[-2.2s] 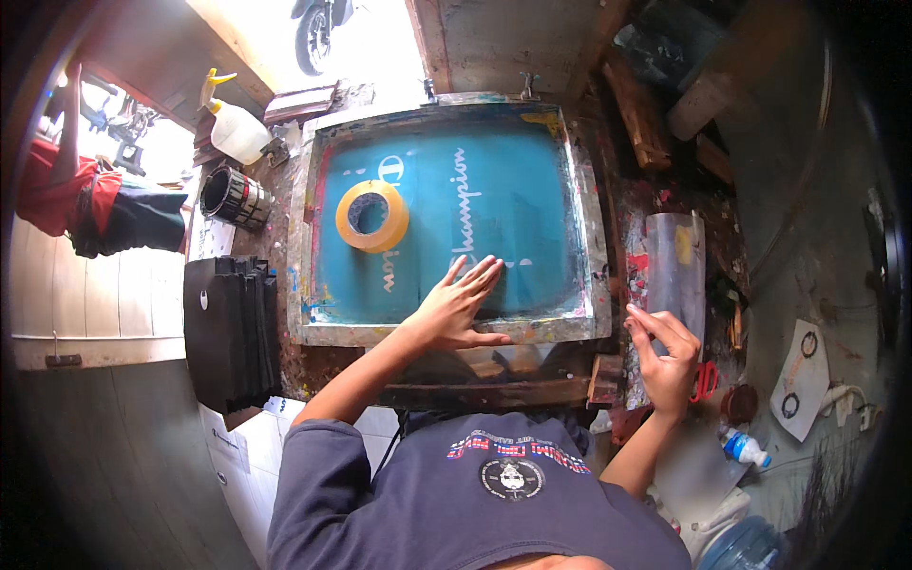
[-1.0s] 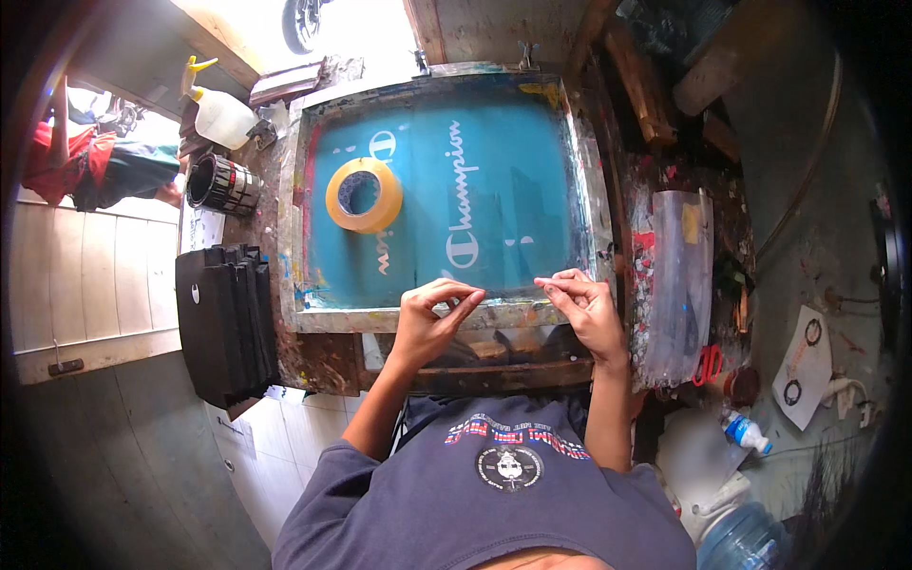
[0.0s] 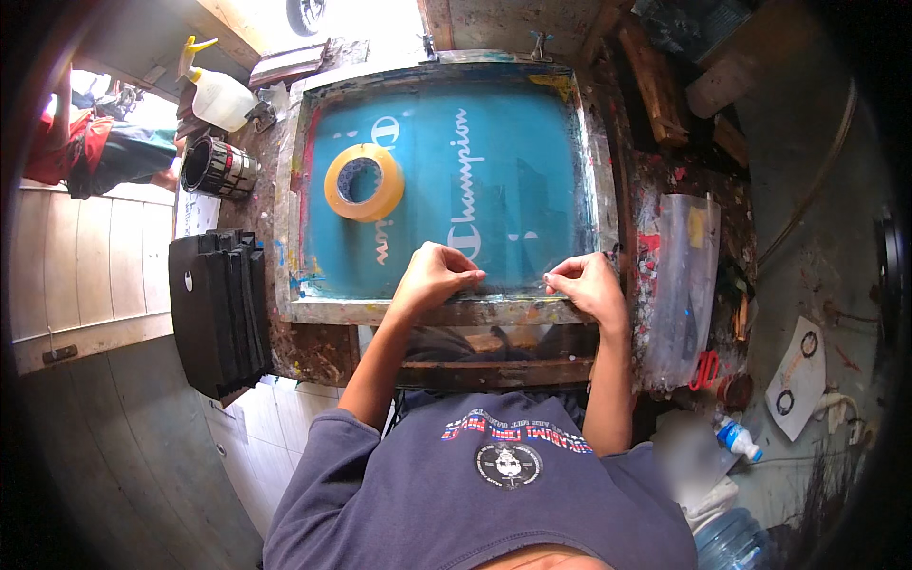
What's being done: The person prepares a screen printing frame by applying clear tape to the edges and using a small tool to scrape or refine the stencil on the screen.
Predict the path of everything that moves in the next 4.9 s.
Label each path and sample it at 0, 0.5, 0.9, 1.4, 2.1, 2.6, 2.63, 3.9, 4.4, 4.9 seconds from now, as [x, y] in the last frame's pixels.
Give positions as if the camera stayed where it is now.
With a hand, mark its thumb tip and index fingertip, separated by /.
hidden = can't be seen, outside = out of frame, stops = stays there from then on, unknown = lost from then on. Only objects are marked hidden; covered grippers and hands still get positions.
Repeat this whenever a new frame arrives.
yellowish roll of clear tape: [363, 182] [363, 182] [363, 182] [363, 182] [363, 182] [361, 180] [361, 180] [315, 465] [312, 419] [359, 149]
strip of clear tape: hidden hidden hidden hidden hidden hidden hidden [606, 530] [615, 356] [572, 245]
left hand: [480, 274]/[469, 274] [481, 276]/[468, 273] [479, 279]/[450, 272] [481, 282]/[471, 262] [507, 320]/[492, 300] [405, 204]/[376, 176] [404, 206]/[377, 178] outside [405, 557]/[424, 566] [400, 150]/[399, 136]
right hand: [547, 277]/[547, 279] [546, 276]/[548, 277] [547, 276]/[566, 273] [532, 281]/[540, 275] [518, 285]/[525, 279] [413, 158]/[384, 137] [413, 162]/[385, 141] [700, 499]/[720, 485] [634, 330]/[635, 322] [605, 242]/[606, 228]

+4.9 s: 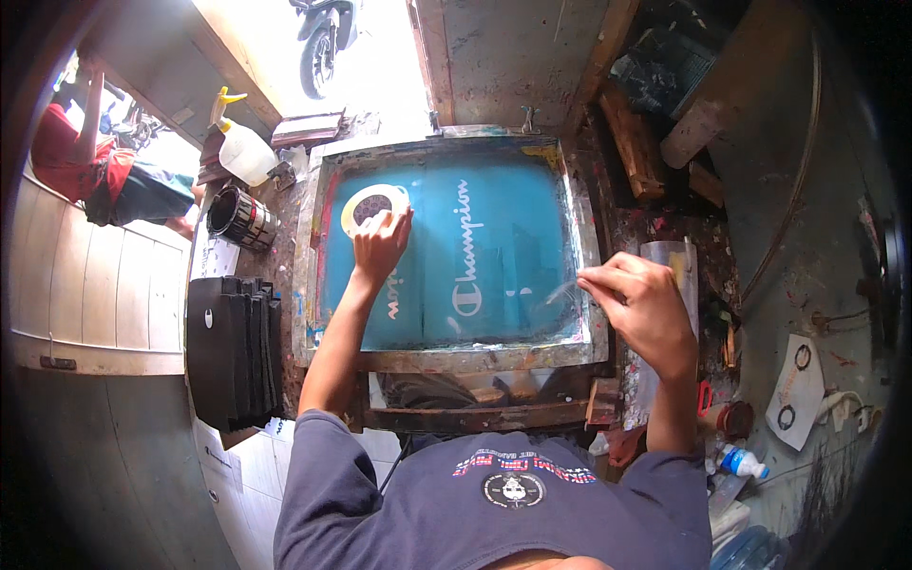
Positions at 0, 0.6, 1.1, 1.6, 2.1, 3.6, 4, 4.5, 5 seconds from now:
yellowish roll of clear tape: [375, 212] [380, 220] [380, 220] [380, 220] [380, 220] [380, 220] [380, 220] [387, 226] [397, 332]
strip of clear tape: [561, 291] [512, 266] [506, 264] [507, 263] [506, 265] [497, 290] [491, 291] hidden hidden
left hand: [411, 215]/[411, 202] [479, 275]/[473, 278] [470, 265]/[463, 265] [472, 268]/[462, 266] [473, 268]/[462, 264] [492, 278]/[484, 242] [460, 280]/[451, 247] [411, 257]/[393, 238] [435, 343]/[418, 321]
right hand: [589, 286]/[589, 274] [547, 254]/[545, 253] [541, 267]/[539, 254] [543, 267]/[541, 252] [541, 267]/[541, 251] [511, 283]/[514, 254] [517, 267]/[523, 243] [421, 226]/[421, 217] [585, 326]/[580, 326]

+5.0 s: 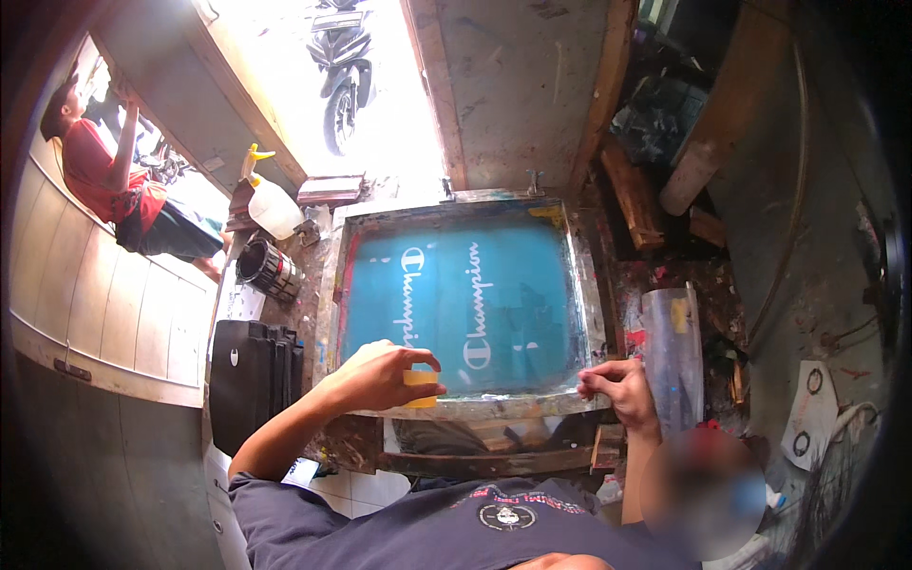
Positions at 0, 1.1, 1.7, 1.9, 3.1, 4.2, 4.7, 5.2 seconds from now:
yellowish roll of clear tape: [409, 383] [376, 291] [394, 278] [391, 279] [391, 279] [391, 279] [430, 333] [396, 366]
strip of clear tape: [513, 389] [558, 362] [516, 309] [509, 305] [510, 302] [517, 303] hidden hidden
left hand: [443, 393]/[429, 374] [403, 312]/[408, 303] [459, 297]/[434, 269] [511, 328]/[492, 305] [478, 309]/[460, 288] [440, 300]/[427, 286] [437, 357]/[418, 332] [427, 404]/[435, 373]
right hand: [585, 375]/[581, 376] [587, 360]/[583, 348] [537, 305]/[534, 295] [533, 295]/[530, 288] [540, 308]/[547, 287] [453, 265]/[446, 239] [459, 329]/[459, 326] [632, 399]/[631, 395]

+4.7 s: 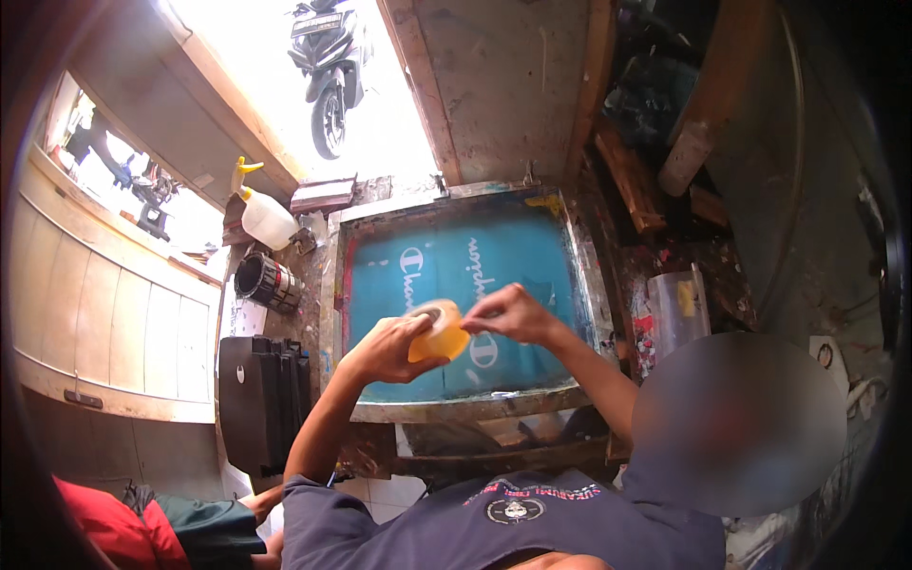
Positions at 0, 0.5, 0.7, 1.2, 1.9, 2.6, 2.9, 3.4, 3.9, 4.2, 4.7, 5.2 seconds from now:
yellowish roll of clear tape: [436, 332] [403, 371] [334, 453] [331, 458] [388, 264] stops
strip of clear tape: hidden [547, 390] [592, 515] [632, 418] [524, 296] [512, 285] [513, 283] [511, 285] [514, 281] [514, 280] [522, 282] [514, 280]
left hand: [445, 356]/[424, 331] [436, 407]/[442, 376] [417, 555]/[429, 554] [385, 568]/outside [421, 258]/[412, 248] [481, 286]/[474, 282] [481, 288]/[474, 278] [481, 287]/[474, 279] [477, 278]/[464, 271] [477, 275]/[465, 265] [510, 309]/[511, 291] [483, 293]/[475, 282]
right hand: [465, 326]/[465, 323] [644, 390]/[644, 386] [714, 483]/[725, 471] [645, 389]/[644, 382] [558, 287]/[558, 278] [545, 285]/[546, 274] [547, 283]/[548, 269] [545, 287]/[549, 272] [547, 277]/[558, 262] [543, 272]/[544, 258] stops

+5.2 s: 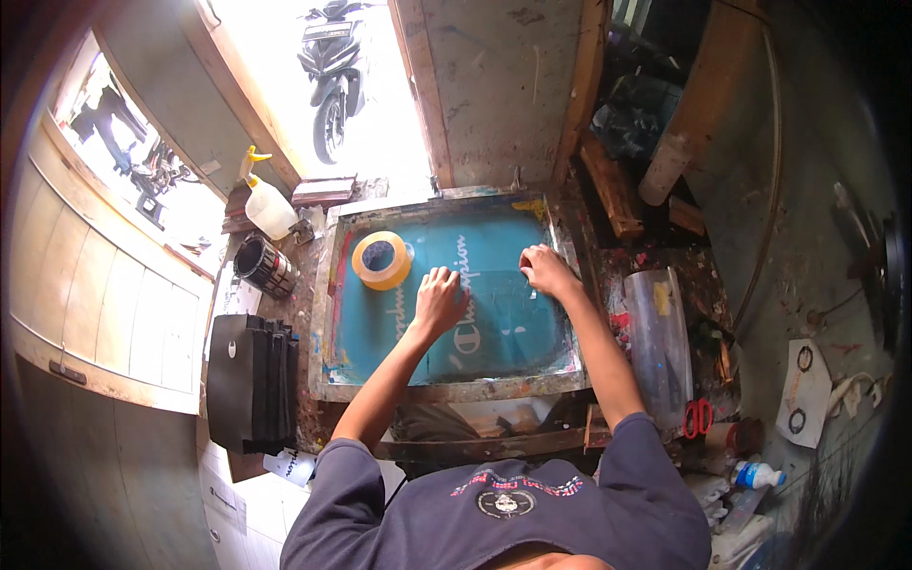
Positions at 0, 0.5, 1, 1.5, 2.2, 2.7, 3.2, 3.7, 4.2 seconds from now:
strip of clear tape: [496, 279] [501, 288] [501, 298] [501, 298] [498, 283] stops
left hand: [466, 291]/[459, 280] [473, 283]/[470, 280] [471, 292]/[469, 290] [471, 295]/[469, 291] [464, 289]/[469, 275] [459, 280]/[456, 280] [455, 273]/[455, 277] [453, 278]/[458, 274] [466, 295]/[464, 284]
right hand: [523, 270]/[524, 267] [528, 280]/[531, 276] [530, 287]/[532, 283] [532, 290]/[534, 286] [530, 282]/[529, 269] [535, 273]/[537, 272] [534, 270]/[534, 272] [540, 271]/[533, 270] [533, 288]/[528, 279]

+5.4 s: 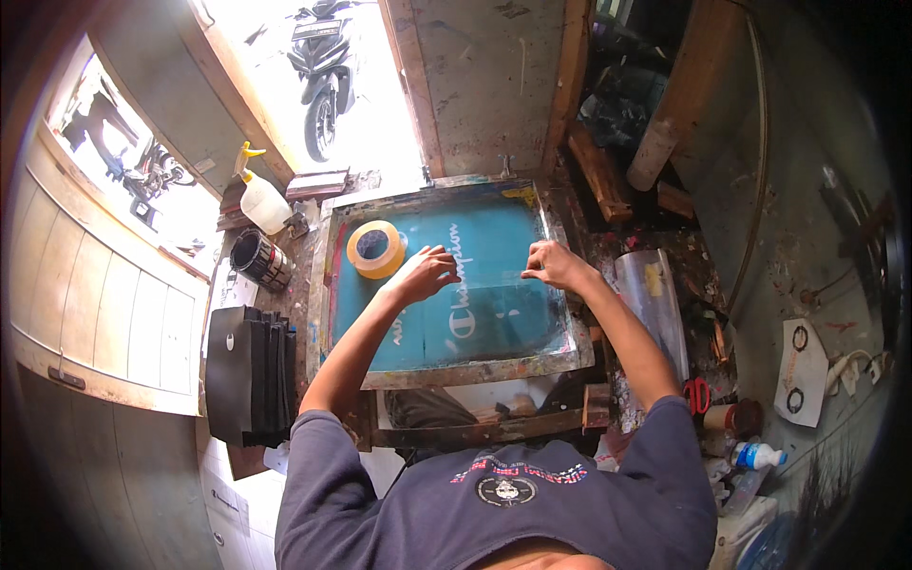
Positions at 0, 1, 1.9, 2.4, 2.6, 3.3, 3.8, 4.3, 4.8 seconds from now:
left hand: [457, 282]/[456, 277] [472, 292]/[455, 276] [463, 284]/[458, 271] [485, 287]/[463, 265] [483, 285]/[465, 266] [459, 277]/[460, 271] [457, 282]/[464, 274] [458, 281]/[468, 272] [449, 298]/[455, 285]
right hand: [523, 277]/[529, 270] [494, 293]/[512, 265] [514, 279]/[525, 264] [487, 286]/[514, 260] [490, 282]/[516, 263] [516, 275]/[516, 264] [521, 279]/[514, 268] [512, 277]/[507, 269] [494, 273]/[500, 262]

